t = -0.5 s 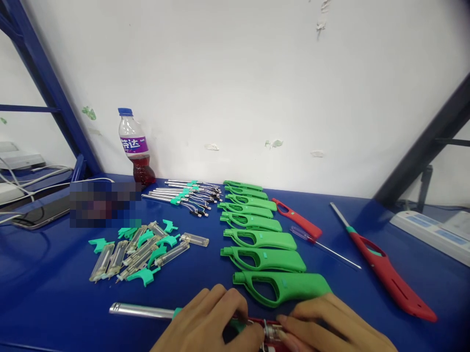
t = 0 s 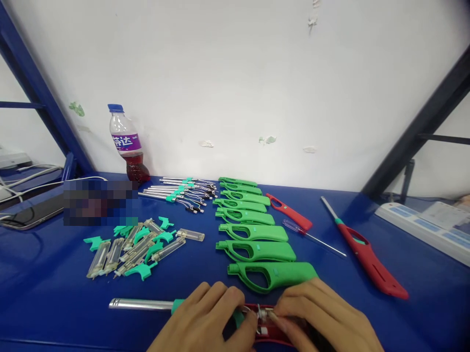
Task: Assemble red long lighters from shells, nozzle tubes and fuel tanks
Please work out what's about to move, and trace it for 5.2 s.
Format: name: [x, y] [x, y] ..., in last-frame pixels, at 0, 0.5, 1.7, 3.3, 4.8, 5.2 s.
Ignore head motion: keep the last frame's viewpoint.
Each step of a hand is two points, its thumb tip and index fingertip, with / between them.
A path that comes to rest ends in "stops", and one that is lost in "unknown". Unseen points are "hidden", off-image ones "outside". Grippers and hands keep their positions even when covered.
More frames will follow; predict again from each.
red long lighter body with metal nozzle: hidden [252, 321] [231, 324] [234, 327] [259, 325] [254, 337]
red lighter shell half: [289, 212] [289, 212] [305, 233] [259, 314] [284, 325] [279, 336]

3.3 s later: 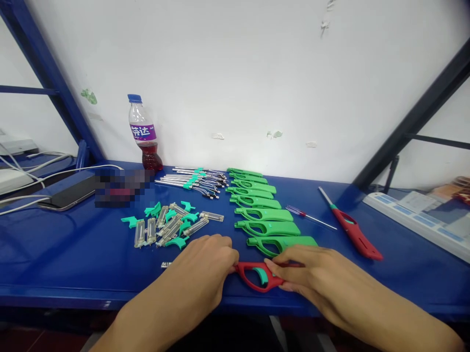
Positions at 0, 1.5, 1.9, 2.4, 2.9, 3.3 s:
red long lighter body with metal nozzle: [257, 279] [278, 274] [276, 279] [277, 280] [276, 287] [251, 271]
red lighter shell half: [270, 275] [293, 280] [291, 286] [292, 288] [290, 291] [265, 272]
left hand: [218, 264]/[230, 279] [228, 258]/[257, 249] [239, 255]/[252, 266] [239, 257]/[259, 265] [254, 288]/[265, 272] [215, 267]/[241, 264]
right hand: [279, 276]/[270, 285] [286, 288]/[279, 258] [285, 297]/[279, 263] [291, 298]/[278, 263] [285, 297]/[280, 270] [289, 279]/[285, 270]

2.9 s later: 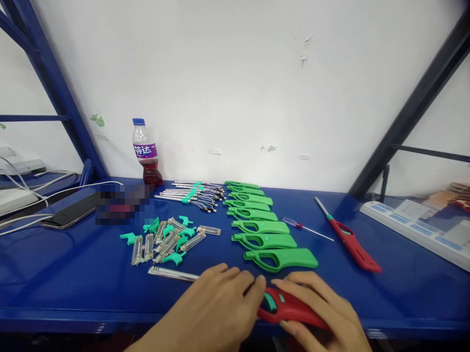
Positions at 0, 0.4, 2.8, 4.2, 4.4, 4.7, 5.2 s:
red long lighter body with metal nozzle: [273, 304] [247, 287] [235, 288] stops
red lighter shell half: [289, 308] [262, 288] [252, 291] [254, 295] stops
left hand: [251, 305]/[263, 288] [212, 283]/[238, 280] [163, 250]/[166, 258] [166, 244]/[166, 254] [166, 248]/[168, 259] [166, 246]/[165, 260] [184, 233]/[178, 243]
right hand: [281, 314]/[276, 285] [285, 294]/[281, 285] [287, 298]/[275, 285] [298, 292]/[279, 276] [298, 293]/[280, 278] [297, 292]/[279, 279] [303, 289]/[283, 280]

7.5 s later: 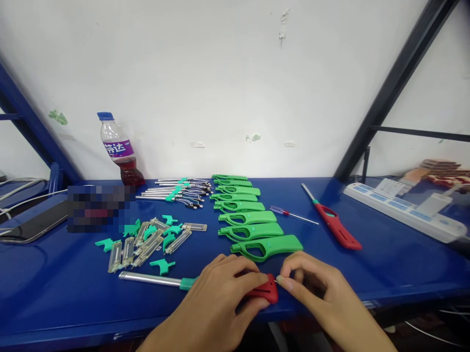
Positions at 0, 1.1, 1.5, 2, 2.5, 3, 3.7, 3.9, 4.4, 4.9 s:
red long lighter body with metal nozzle: [248, 286] [257, 289] [257, 290] [253, 289] [256, 287] [252, 275] stops
red lighter shell half: [257, 288] [263, 291] [262, 291] [259, 289] [262, 287] [257, 274] stops
small screwdriver with clear purple handle: [290, 214] [290, 214] [290, 214] [290, 214] [290, 214] [278, 210] [304, 251] [296, 249] [290, 246] [289, 239]
left hand: [262, 298]/[273, 290] [263, 297]/[270, 293] [264, 296]/[268, 294] [260, 298]/[266, 289] [264, 303]/[266, 290] [261, 291]/[274, 283] stops
right hand: [275, 275]/[281, 286] [269, 273]/[275, 286] [269, 273]/[274, 283] [269, 275]/[274, 285] [298, 228]/[296, 245] [270, 215]/[272, 208] [303, 252]/[323, 219] [295, 245]/[308, 213] [288, 242]/[298, 208] [291, 227]/[294, 198]

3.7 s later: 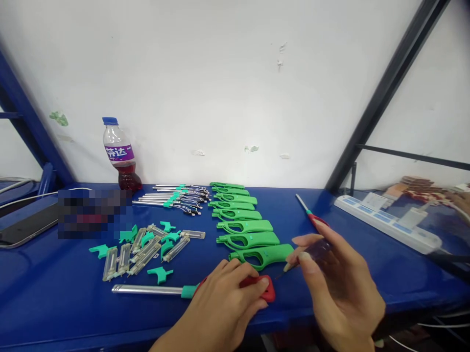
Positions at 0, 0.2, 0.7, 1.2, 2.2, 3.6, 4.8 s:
small screwdriver with clear purple handle: [301, 259] [293, 257] [288, 254] [286, 247] [286, 245] [277, 261] [284, 262]
right hand: [300, 260]/[319, 229] [292, 253]/[304, 223] [286, 250]/[296, 218] [288, 236]/[292, 209] [293, 235]/[293, 208] [269, 258]/[276, 250] [274, 261]/[285, 239]

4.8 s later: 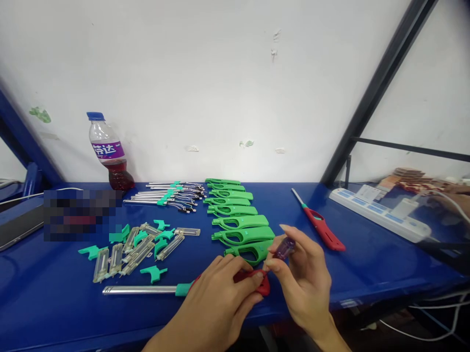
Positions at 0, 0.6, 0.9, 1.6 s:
small screwdriver with clear purple handle: [278, 256] [272, 253] [278, 249] [270, 248]
right hand: [268, 255]/[279, 233] [273, 252]/[269, 226] [282, 248]/[279, 224] [261, 248]/[261, 224]

